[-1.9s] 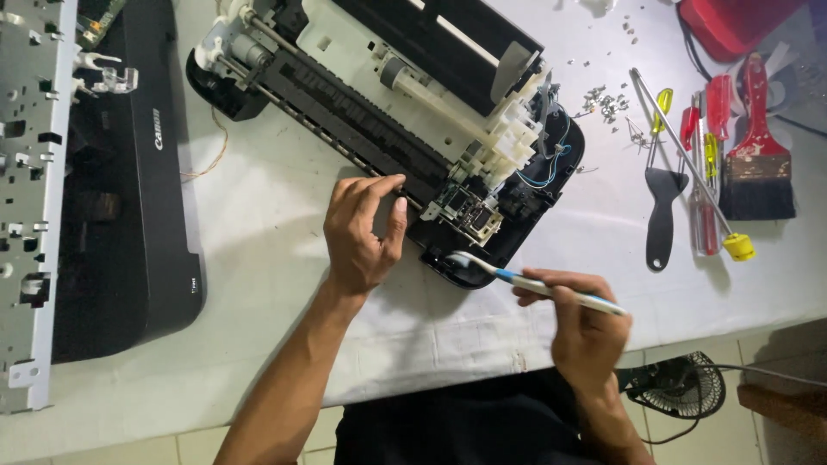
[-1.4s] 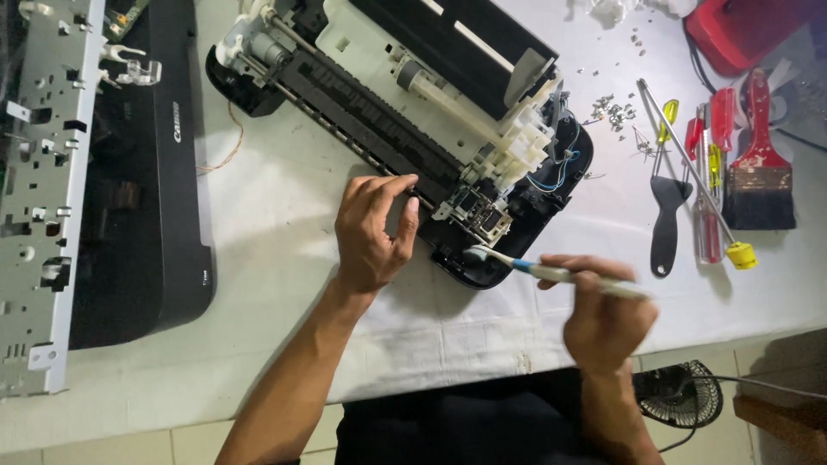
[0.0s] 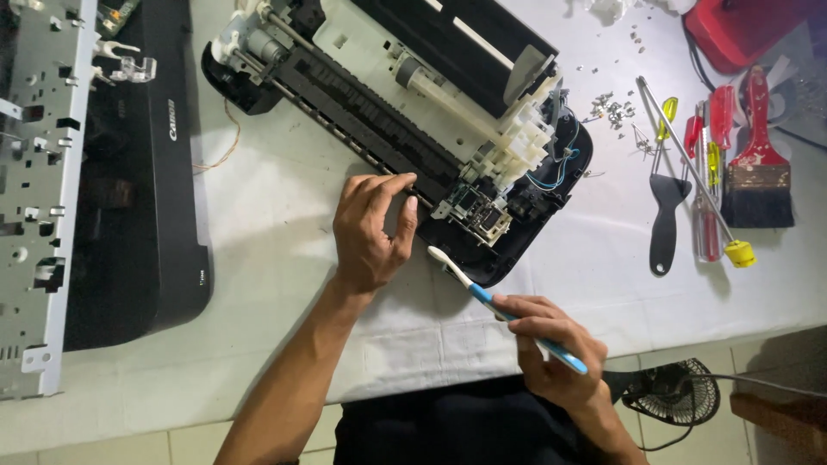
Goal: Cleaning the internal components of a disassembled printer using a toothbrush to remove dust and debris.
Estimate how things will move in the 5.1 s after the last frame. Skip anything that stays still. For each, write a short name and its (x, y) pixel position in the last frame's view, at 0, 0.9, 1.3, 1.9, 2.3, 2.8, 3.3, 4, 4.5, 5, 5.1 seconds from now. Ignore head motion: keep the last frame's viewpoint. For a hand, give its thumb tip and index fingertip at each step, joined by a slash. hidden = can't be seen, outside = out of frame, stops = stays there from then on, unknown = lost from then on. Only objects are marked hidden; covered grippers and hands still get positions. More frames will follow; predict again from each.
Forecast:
blue and white toothbrush: (507, 310) (576, 266) (595, 250) (643, 282) (582, 258) (585, 253) (596, 259) (658, 269) (600, 212) (591, 224) (606, 220)
open printer chassis: (407, 110) (407, 110) (407, 110) (407, 110) (407, 110) (407, 110) (407, 110) (409, 107) (410, 103) (395, 122) (395, 120)
left hand: (412, 198)/(413, 178) (414, 197)/(418, 177) (417, 197)/(417, 178) (410, 194)/(408, 173) (415, 196)/(419, 176) (421, 202)/(415, 177) (522, 288)/(456, 226) (501, 277)/(439, 220) (510, 281)/(434, 212) (462, 306)/(388, 232) (460, 308)/(387, 232)
right hand: (516, 331)/(511, 326) (592, 272)/(577, 289) (614, 255)/(596, 261) (674, 273)/(652, 289) (601, 254)/(584, 274) (616, 250)/(593, 269) (619, 263)/(599, 265) (701, 283)/(687, 278) (641, 198)/(638, 192) (630, 204)/(628, 201) (646, 203)/(647, 202)

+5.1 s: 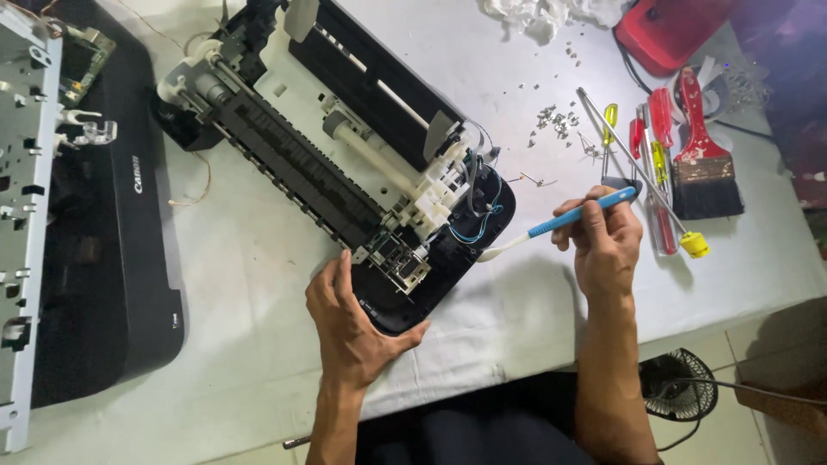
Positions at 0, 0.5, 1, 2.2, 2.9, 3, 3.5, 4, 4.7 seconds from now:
blue and white toothbrush: (556, 223) (560, 229) (590, 248) (562, 245) (618, 246) (584, 252) (623, 268) (608, 290) (611, 290)
bundle of blue and grey printer wires: (474, 207) (474, 207) (474, 207) (474, 207) (474, 207) (474, 207) (474, 207) (491, 163) (487, 167)
left hand: (427, 321)/(344, 254) (428, 319)/(345, 253) (428, 318)/(345, 254) (428, 317)/(347, 252) (428, 321)/(349, 252) (429, 319)/(350, 252) (427, 263)/(424, 248) (474, 222)/(482, 243) (479, 217)/(479, 222)
right hand: (589, 204)/(590, 202) (594, 209)/(591, 210) (628, 229)/(633, 238) (597, 234)/(600, 244) (661, 235)/(662, 240) (615, 235)/(624, 245) (655, 253)/(663, 258) (647, 276)/(651, 275) (650, 275)/(652, 272)

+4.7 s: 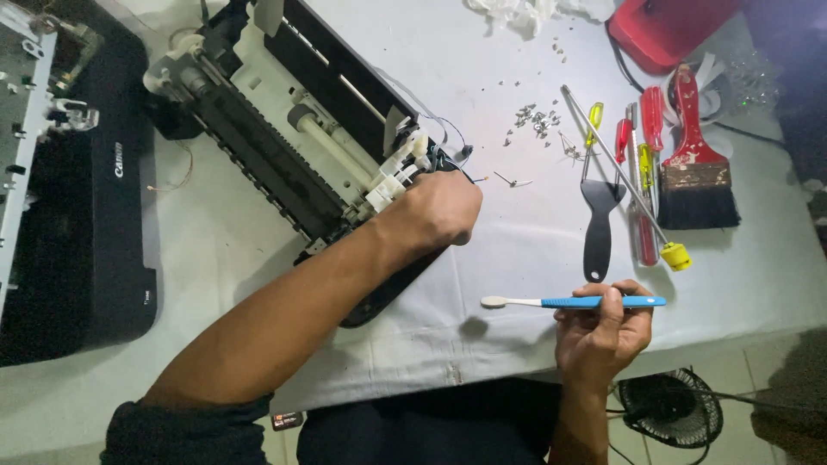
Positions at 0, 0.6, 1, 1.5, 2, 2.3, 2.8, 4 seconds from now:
blue and white toothbrush: (572, 302) (570, 301) (570, 299) (567, 297) (528, 250) (506, 231) (494, 235) (463, 234)
open printer chassis: (310, 147) (310, 147) (310, 147) (310, 147) (310, 147) (321, 150) (317, 154) (333, 150)
bundle of blue and grey printer wires: (451, 168) (457, 161) (468, 133) (486, 128) (459, 168) stops
left hand: (448, 218)/(451, 224) (458, 208)/(460, 222) (473, 105)/(481, 117) (468, 150)/(469, 114) (385, 155)/(357, 79) (392, 331)/(288, 285) (349, 335)/(276, 287) (348, 327)/(263, 266)
right hand: (612, 289)/(616, 287) (610, 288)/(614, 285) (610, 286)/(615, 287) (606, 284)/(609, 283) (503, 211)/(499, 207) (483, 193)/(481, 193) (473, 223)/(480, 226) (482, 218)/(500, 209)

